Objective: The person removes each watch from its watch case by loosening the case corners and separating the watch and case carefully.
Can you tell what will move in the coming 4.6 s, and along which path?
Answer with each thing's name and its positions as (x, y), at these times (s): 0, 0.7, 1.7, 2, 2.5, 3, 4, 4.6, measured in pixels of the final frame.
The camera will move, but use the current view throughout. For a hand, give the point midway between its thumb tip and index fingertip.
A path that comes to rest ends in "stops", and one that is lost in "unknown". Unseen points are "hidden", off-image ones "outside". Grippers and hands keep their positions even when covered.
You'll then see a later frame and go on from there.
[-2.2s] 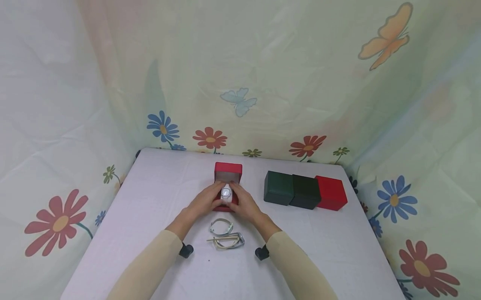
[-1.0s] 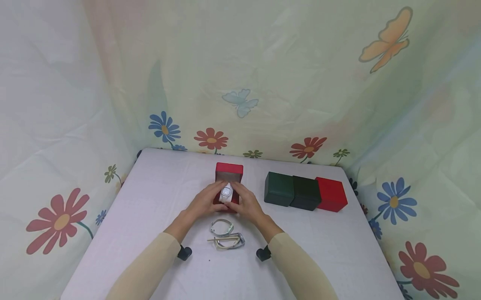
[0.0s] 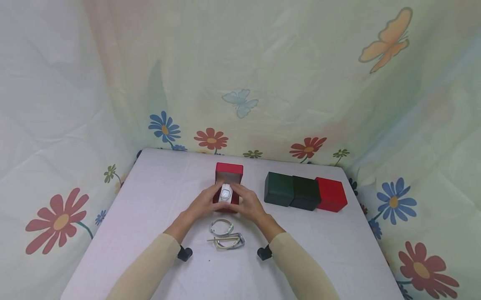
white-strapped wristwatch: (225, 194) (226, 193) (226, 193) (225, 195) (224, 195) (224, 194) (225, 192) (219, 187)

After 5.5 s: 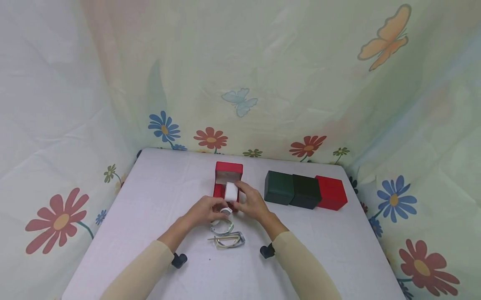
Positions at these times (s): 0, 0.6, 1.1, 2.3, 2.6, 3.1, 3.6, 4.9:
white-strapped wristwatch: (225, 212) (228, 222) (230, 219) (225, 219) stops
left hand: (239, 214) (242, 224) (240, 215) (237, 195) (237, 195) (237, 195) (237, 194) (225, 167)
right hand: (243, 194) (242, 194) (241, 194) (238, 196) (238, 195) (238, 195) (239, 195) (258, 174)

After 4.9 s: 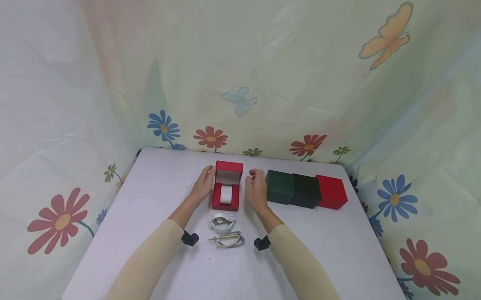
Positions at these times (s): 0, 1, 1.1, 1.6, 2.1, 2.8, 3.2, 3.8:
red hinged watch case: (227, 186) (226, 187) (226, 188) (227, 191) (228, 192) (231, 188) (233, 188) (258, 181)
left hand: (225, 167) (230, 170) (231, 172) (231, 181) (230, 191) (231, 180) (227, 176) (230, 181)
right hand: (258, 174) (246, 172) (245, 173) (242, 183) (242, 191) (234, 188) (228, 190) (253, 185)

